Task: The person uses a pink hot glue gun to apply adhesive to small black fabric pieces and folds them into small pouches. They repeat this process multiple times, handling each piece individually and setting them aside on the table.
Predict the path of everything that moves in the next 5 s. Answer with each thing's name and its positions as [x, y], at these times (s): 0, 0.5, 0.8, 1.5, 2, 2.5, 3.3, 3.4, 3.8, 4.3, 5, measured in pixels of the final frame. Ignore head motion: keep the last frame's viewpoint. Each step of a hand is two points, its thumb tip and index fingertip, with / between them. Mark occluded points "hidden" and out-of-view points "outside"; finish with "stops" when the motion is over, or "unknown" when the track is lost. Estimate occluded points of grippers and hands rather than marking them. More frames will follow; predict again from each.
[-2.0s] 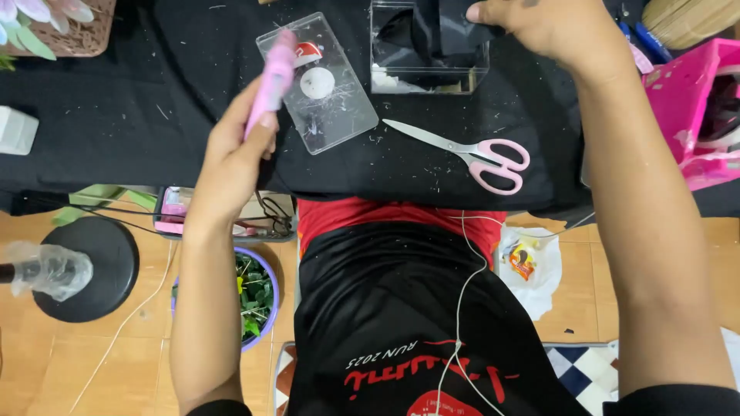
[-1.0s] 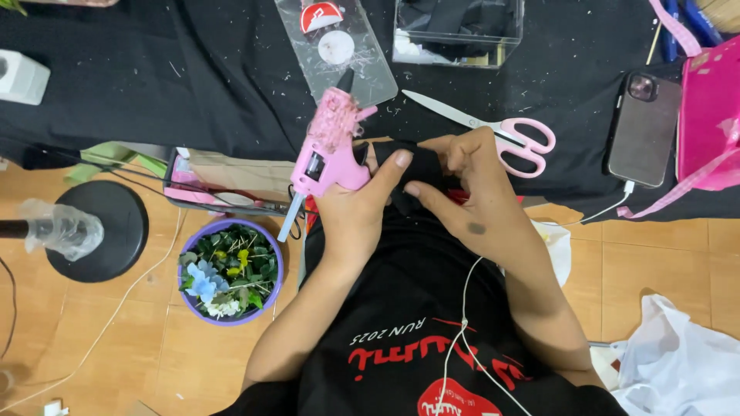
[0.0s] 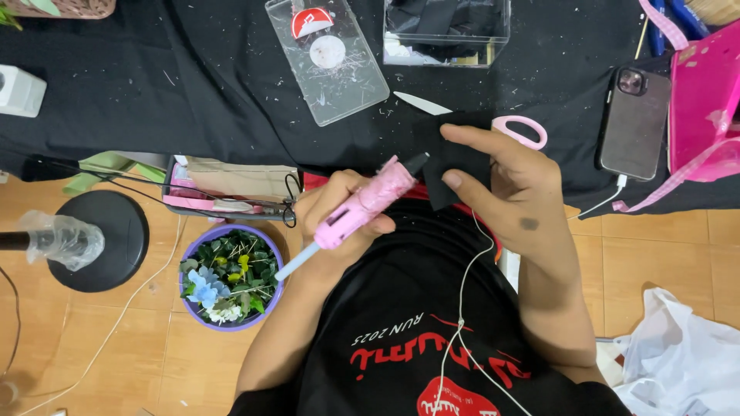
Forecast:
pink hot glue gun: [368, 202] [372, 199] [373, 193] [377, 203] [359, 186] [383, 197] [390, 197] [390, 195] [390, 190] [361, 190] [304, 76]
small black fabric piece: [449, 162] [451, 161] [449, 161] [451, 154] [453, 144] [441, 139] [443, 128] [443, 129] [439, 130] [474, 109] [460, 118]
small black fabric piece: [472, 136] [480, 131] [479, 129] [488, 123] [495, 111] [473, 118] [479, 111] [480, 112] [476, 114] [505, 94] [498, 97]
left hand: [389, 228]/[366, 200] [393, 218]/[364, 201] [394, 211]/[364, 195] [403, 220]/[365, 206] [382, 205]/[351, 195] [410, 214]/[363, 204] [417, 213]/[357, 206] [419, 210]/[359, 203] [419, 204]/[355, 203] [370, 203]/[347, 179] [416, 170]/[438, 159]
right hand: [448, 170]/[450, 129] [453, 171]/[455, 130] [451, 172]/[451, 132] [459, 165]/[464, 125] [459, 165]/[470, 115] [438, 169]/[452, 111] [445, 158]/[460, 97] [445, 157]/[459, 96] [438, 160]/[454, 99] [460, 135]/[496, 68] [451, 148]/[485, 77]

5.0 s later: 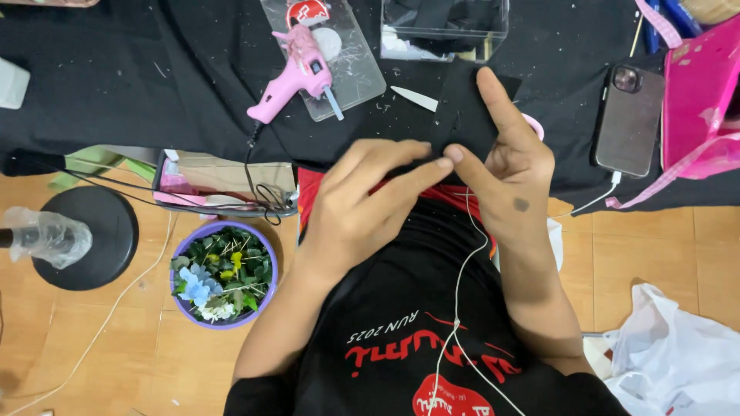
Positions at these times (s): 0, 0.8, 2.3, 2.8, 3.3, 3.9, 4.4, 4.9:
small black fabric piece: [460, 116] [406, 126] [414, 143] [433, 158] [457, 163] [446, 177] [423, 193] [425, 204]
small black fabric piece: [499, 95] [530, 101] [555, 118] [545, 112] stops
left hand: [416, 168]/[439, 158] [393, 162]/[381, 154] [404, 165]/[377, 123] [431, 188]/[396, 139] [433, 195]/[430, 191] [410, 199]/[366, 110] [401, 184]/[351, 98] [428, 191]/[390, 76]
right hand: [451, 146]/[485, 75] [537, 104]/[560, 46] [529, 128]/[623, 57] [437, 180]/[441, 194] [441, 188]/[451, 200] [434, 181]/[433, 174] [468, 192]/[434, 198] [443, 203]/[463, 186]

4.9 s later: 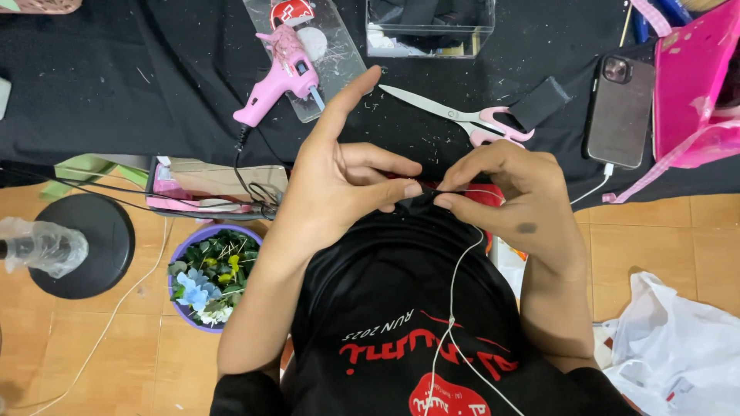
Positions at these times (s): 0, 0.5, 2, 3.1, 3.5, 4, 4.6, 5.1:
small black fabric piece: [419, 202] [439, 155] [445, 125] outside stops
small black fabric piece: [539, 103] [539, 103] [539, 103] [506, 96] [472, 61] [479, 42] [469, 28] [482, 10]
left hand: [420, 189]/[379, 72] [424, 186]/[380, 99] [460, 105]/[470, 4] outside [457, 4]/outside outside outside outside
right hand: [437, 201]/[457, 183] [456, 170]/[479, 157] [462, 117]/[504, 94] [528, 73]/[530, 51] [484, 58]/[477, 57] [482, 34]/[475, 38] [470, 12]/[464, 14] [462, 12]/[465, 6]

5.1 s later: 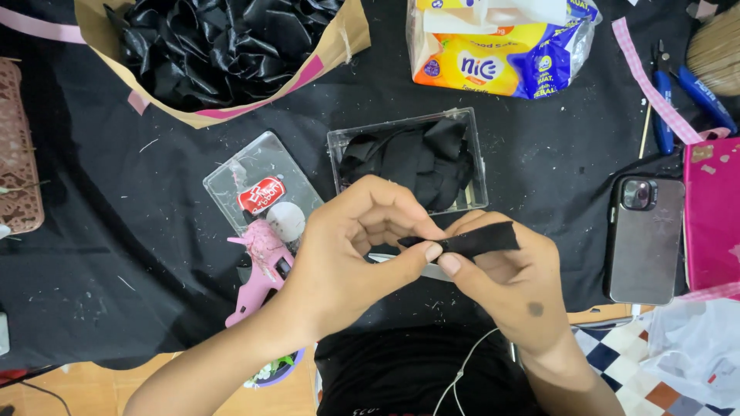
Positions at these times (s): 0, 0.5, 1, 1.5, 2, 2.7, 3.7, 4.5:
small black fabric piece: [468, 243] [486, 330] outside outside outside outside outside outside
left hand: [436, 249]/[423, 221] [441, 304]/[404, 266] outside outside outside outside outside/[362, 371] outside/[387, 396]
right hand: [445, 258]/[448, 250] [461, 302]/[460, 295] outside outside outside outside outside outside

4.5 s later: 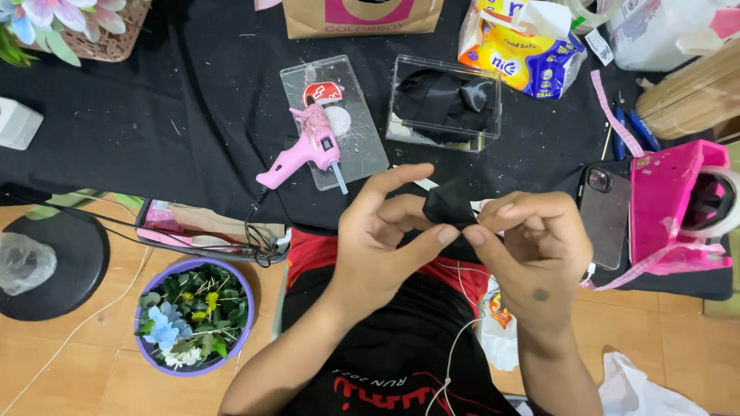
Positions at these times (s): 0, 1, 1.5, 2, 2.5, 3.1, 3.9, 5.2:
small black fabric piece: [475, 95] [475, 95] [475, 95] [475, 95] [475, 95] [475, 95] [478, 90] [485, 66]
small black fabric piece: [450, 205] [452, 228] [467, 221] [463, 210] [464, 211] [451, 210] hidden hidden
left hand: [450, 234]/[429, 171] [451, 238]/[440, 192] [460, 247]/[457, 157] [443, 226]/[437, 163] [451, 227]/[447, 234] [443, 221]/[448, 221] outside [484, 30]/[476, 54]
right hand: [470, 228]/[506, 220] [464, 240]/[480, 242] [476, 225]/[491, 215] [485, 228]/[492, 210] [464, 231]/[465, 225] [456, 225]/[457, 233] [491, 89]/[497, 76] [505, 73]/[514, 35]

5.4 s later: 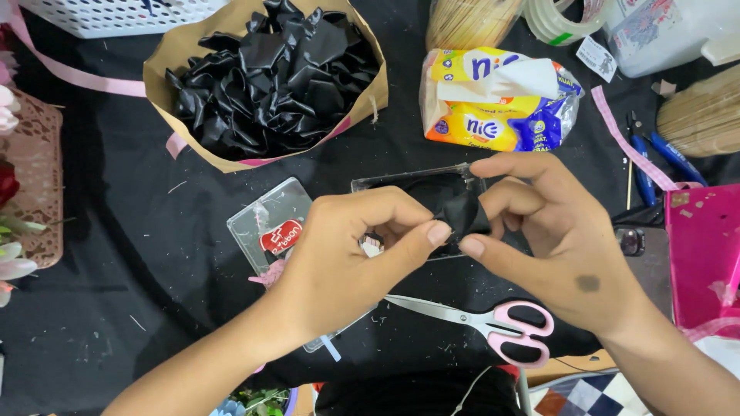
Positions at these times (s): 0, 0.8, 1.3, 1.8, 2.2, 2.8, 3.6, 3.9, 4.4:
pink hot glue gun: [273, 281] [273, 281] [283, 304] [232, 331] outside outside outside outside [297, 334]
small black fabric piece: [459, 213] [349, 137] hidden hidden hidden hidden hidden hidden hidden
small black fabric piece: hidden hidden hidden [449, 280] outside outside [468, 396] [469, 402] [480, 392]
left hand: [443, 229]/[432, 254] [317, 138]/[329, 149] [289, 341]/[262, 291] [245, 374]/[225, 328] outside outside outside outside [306, 376]/[281, 354]
right hand: [469, 244]/[478, 172] [460, 231]/[452, 212] [412, 226]/[427, 214] [446, 301]/[493, 287] outside outside outside/[462, 386] outside/[456, 391] outside/[474, 389]

